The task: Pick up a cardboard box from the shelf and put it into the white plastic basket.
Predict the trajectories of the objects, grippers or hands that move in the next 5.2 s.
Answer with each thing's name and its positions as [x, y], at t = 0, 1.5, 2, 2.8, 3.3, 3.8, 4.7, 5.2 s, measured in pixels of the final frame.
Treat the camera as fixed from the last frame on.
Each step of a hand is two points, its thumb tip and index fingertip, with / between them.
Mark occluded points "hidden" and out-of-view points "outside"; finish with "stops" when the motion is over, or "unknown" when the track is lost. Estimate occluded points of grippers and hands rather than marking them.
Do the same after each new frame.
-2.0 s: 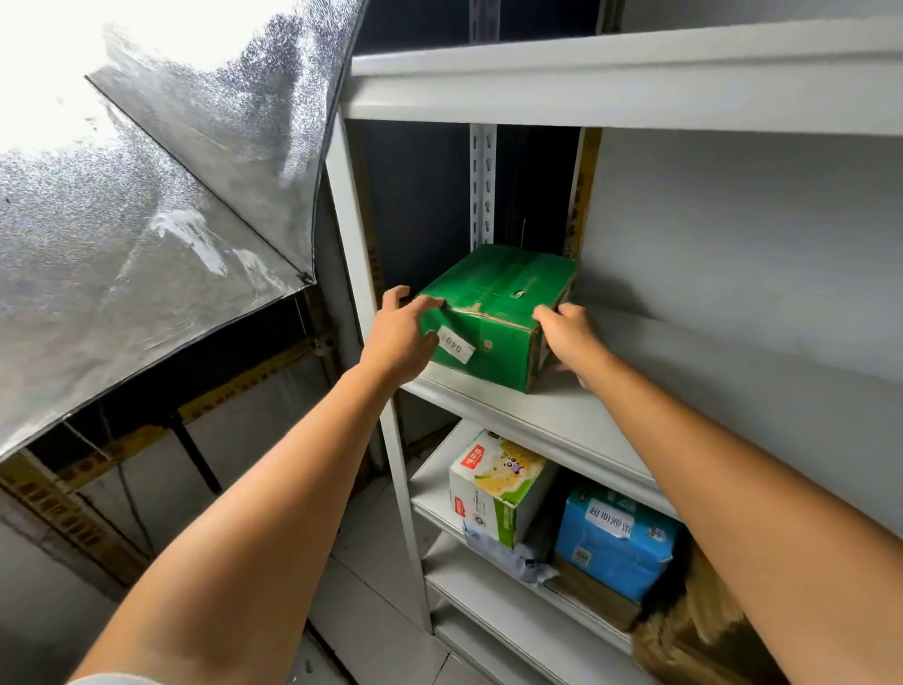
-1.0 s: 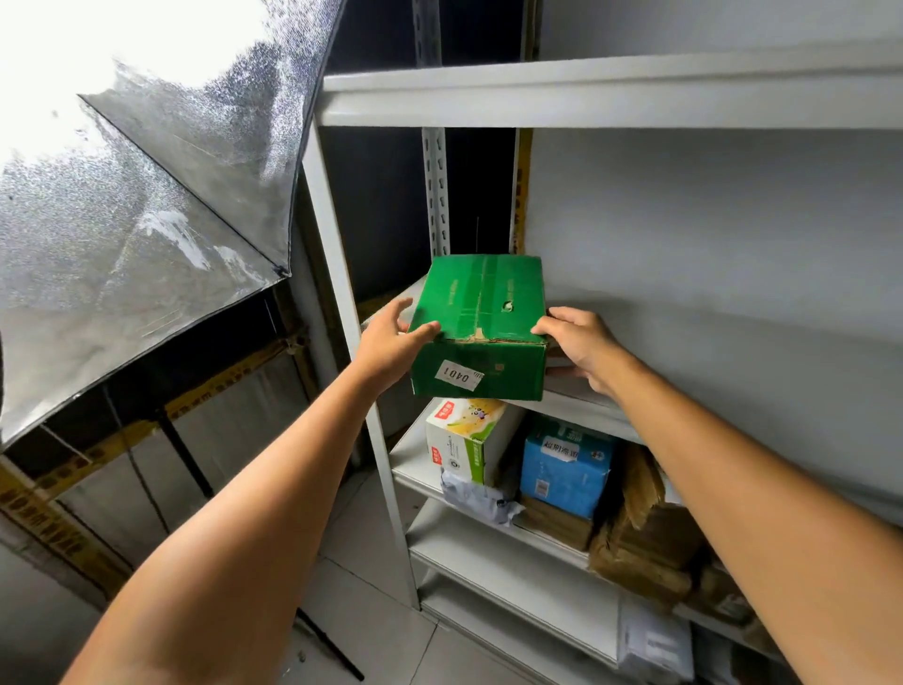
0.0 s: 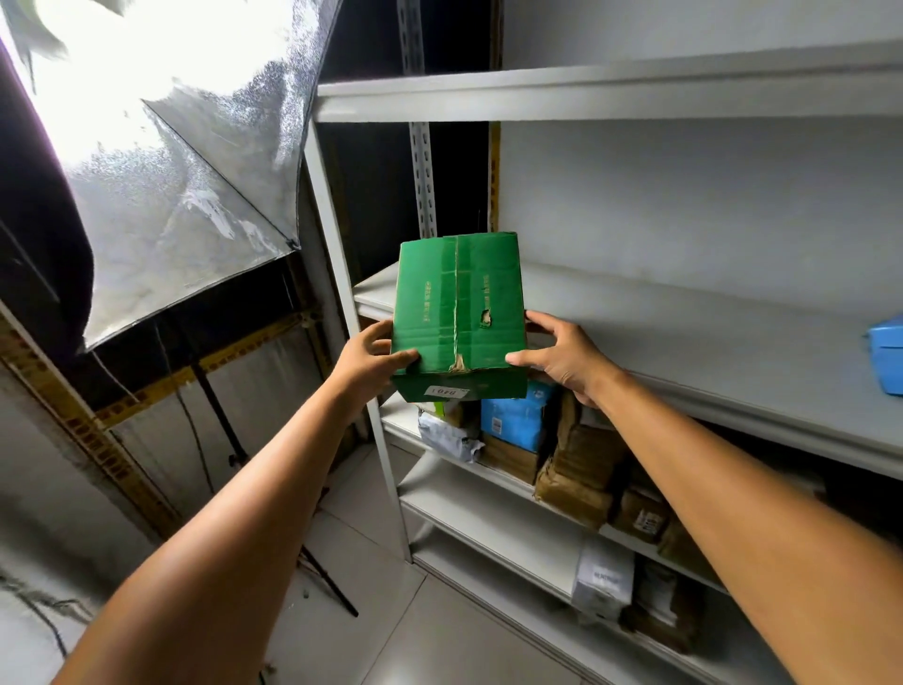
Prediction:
green cardboard box: [460, 315] [493, 290] [503, 298] [481, 291] [457, 282] [468, 284] [696, 295] [757, 299]
left hand: [416, 356]/[406, 327] [439, 345]/[417, 294] [454, 338]/[429, 288] [424, 333]/[402, 292] [408, 343]/[404, 309] [415, 337]/[410, 306] [651, 317]/[648, 285] [700, 287]/[701, 271]
right hand: [504, 359]/[524, 311] [548, 348]/[560, 311] [561, 355]/[566, 324] [537, 329]/[549, 296] [505, 330]/[527, 284] [518, 328]/[538, 287] [793, 338]/[816, 303] [822, 315]/[847, 297]

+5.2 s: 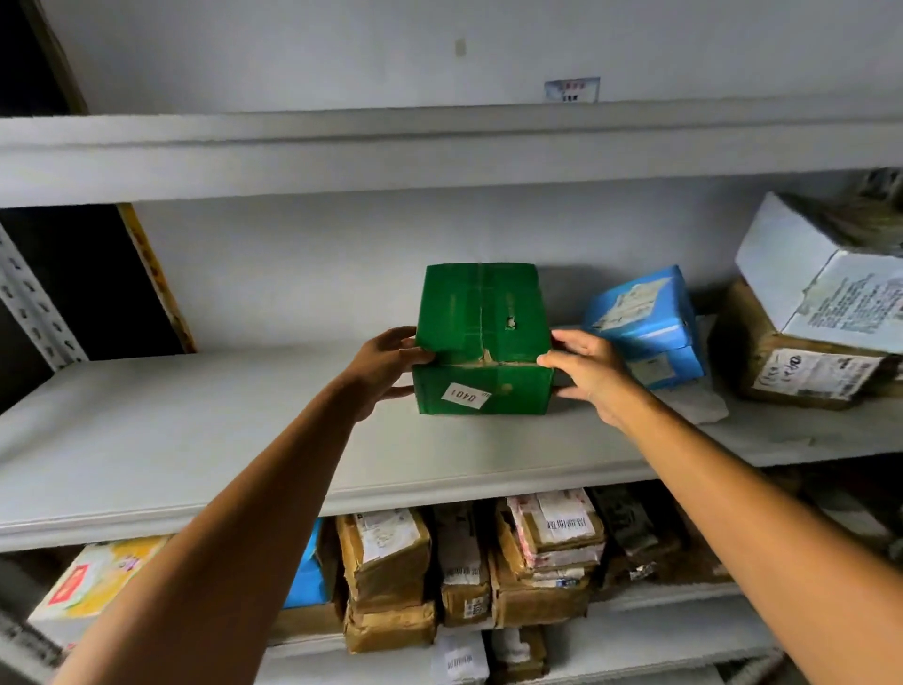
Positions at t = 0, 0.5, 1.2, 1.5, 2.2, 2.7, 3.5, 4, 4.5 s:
small brown box labeled 0461: hidden hidden hidden [841, 518] [841, 518] [841, 518] [841, 518] [844, 517] [854, 532]
left hand: [430, 357]/[425, 334] [437, 343]/[432, 333] [483, 504]/[466, 457] [548, 605]/[534, 560] [696, 654]/[684, 613] [813, 675]/[791, 626] [886, 607]/[854, 580] [855, 552]/[821, 526] [866, 558]/[829, 538]
right hand: [536, 359]/[547, 332] [538, 348]/[547, 329] [652, 489]/[638, 442] [727, 588]/[700, 527] outside/[877, 663] outside outside [889, 541]/[887, 527] [893, 559]/[894, 543]

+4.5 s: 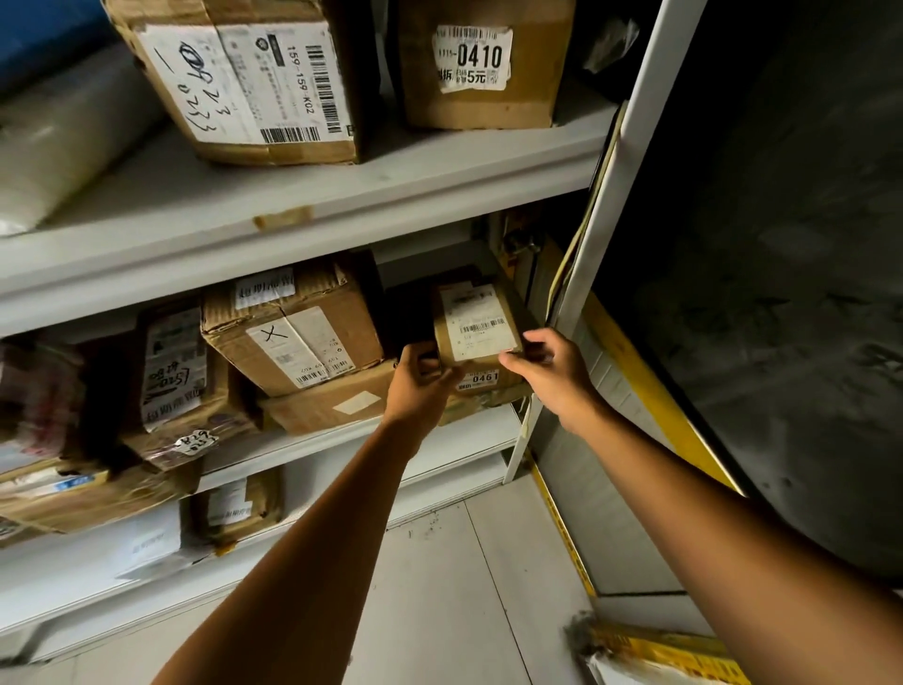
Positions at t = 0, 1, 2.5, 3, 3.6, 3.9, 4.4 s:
small brown box labeled 0461: [478, 333] [482, 369] [224, 218] [256, 200] [61, 172] outside outside
left hand: [467, 364]/[444, 348] [466, 425]/[437, 375] [104, 410]/[51, 239] [123, 355]/[45, 171] outside outside unknown
right hand: [502, 357]/[520, 337] [517, 412]/[533, 379] [295, 361]/[402, 222] [327, 333]/[437, 197] [37, 367]/[246, 157] outside/[86, 153] unknown

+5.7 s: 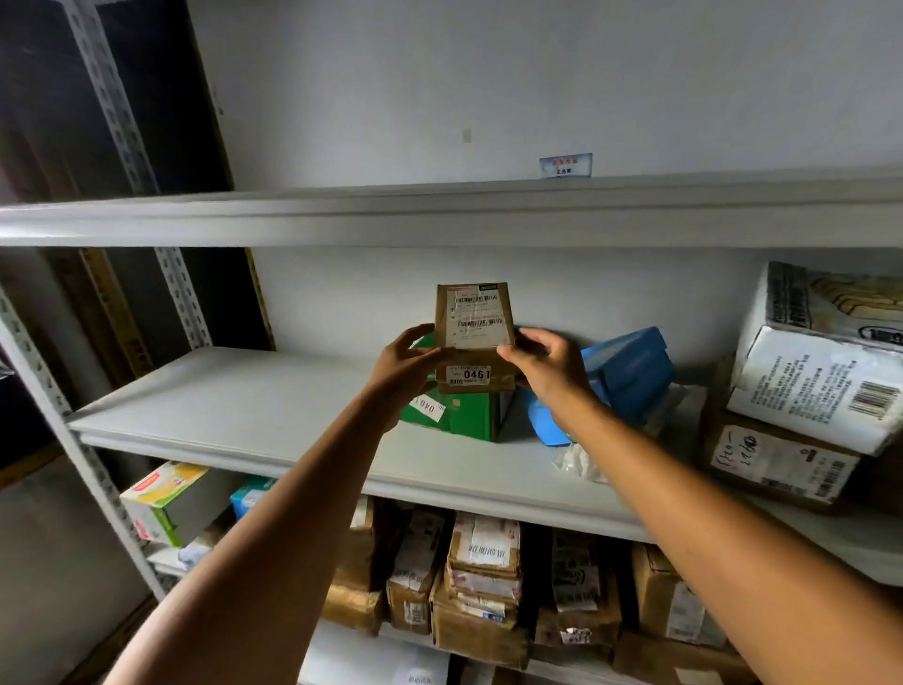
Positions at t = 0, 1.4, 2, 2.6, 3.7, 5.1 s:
left hand: [456, 354]/[437, 329] [515, 583]/[508, 542] outside outside outside outside
right hand: [500, 349]/[516, 331] [626, 609]/[629, 564] outside outside outside outside

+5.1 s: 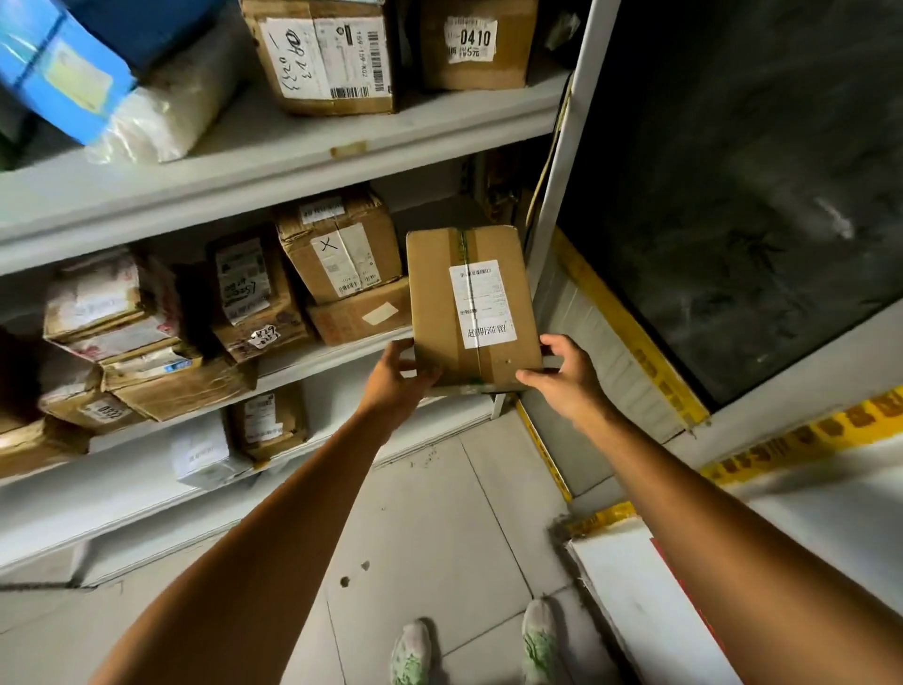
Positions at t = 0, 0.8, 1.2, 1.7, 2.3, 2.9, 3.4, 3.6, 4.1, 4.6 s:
flat brown box with green-printed tape: [473, 308] [522, 459] [605, 544] [612, 647] outside outside hidden hidden hidden hidden
left hand: [443, 367]/[417, 341] [450, 518]/[437, 459] [503, 578]/[498, 506] [497, 634]/[519, 569] outside outside outside outside unknown
right hand: [518, 375]/[535, 341] [542, 564]/[587, 517] [592, 664]/[649, 628] outside outside outside unknown

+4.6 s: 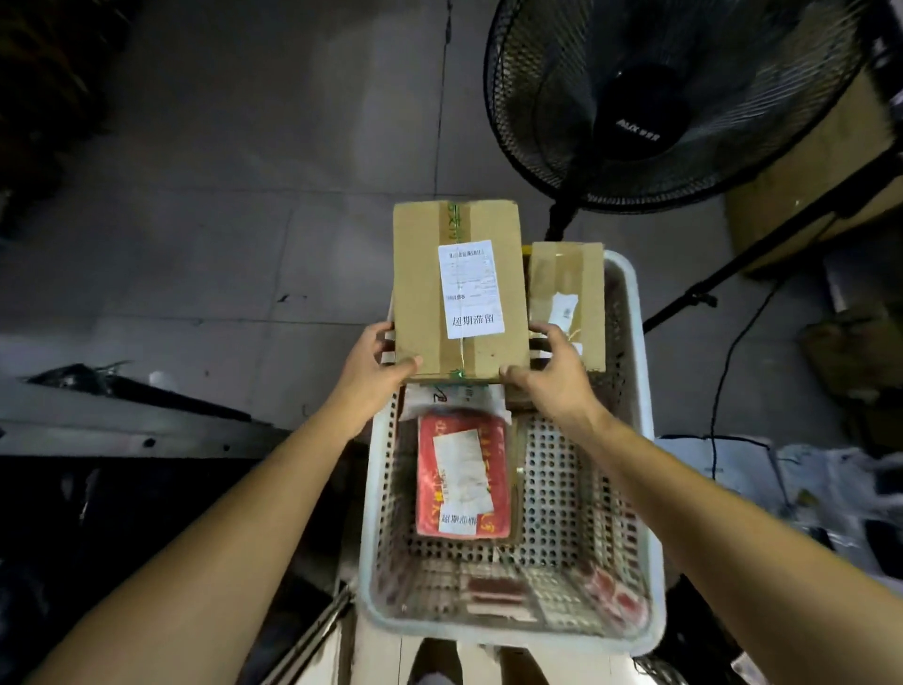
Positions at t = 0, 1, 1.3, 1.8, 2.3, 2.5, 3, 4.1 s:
left hand: [422, 362]/[397, 325] [420, 355]/[399, 319] [400, 349]/[402, 324] [398, 305]/[391, 277] [270, 592]/[245, 543] outside outside unknown
right hand: [504, 372]/[525, 325] [497, 359]/[521, 320] [510, 338]/[521, 318] [541, 305]/[549, 266] [434, 494]/[422, 420] [358, 640]/[343, 547] outside unknown

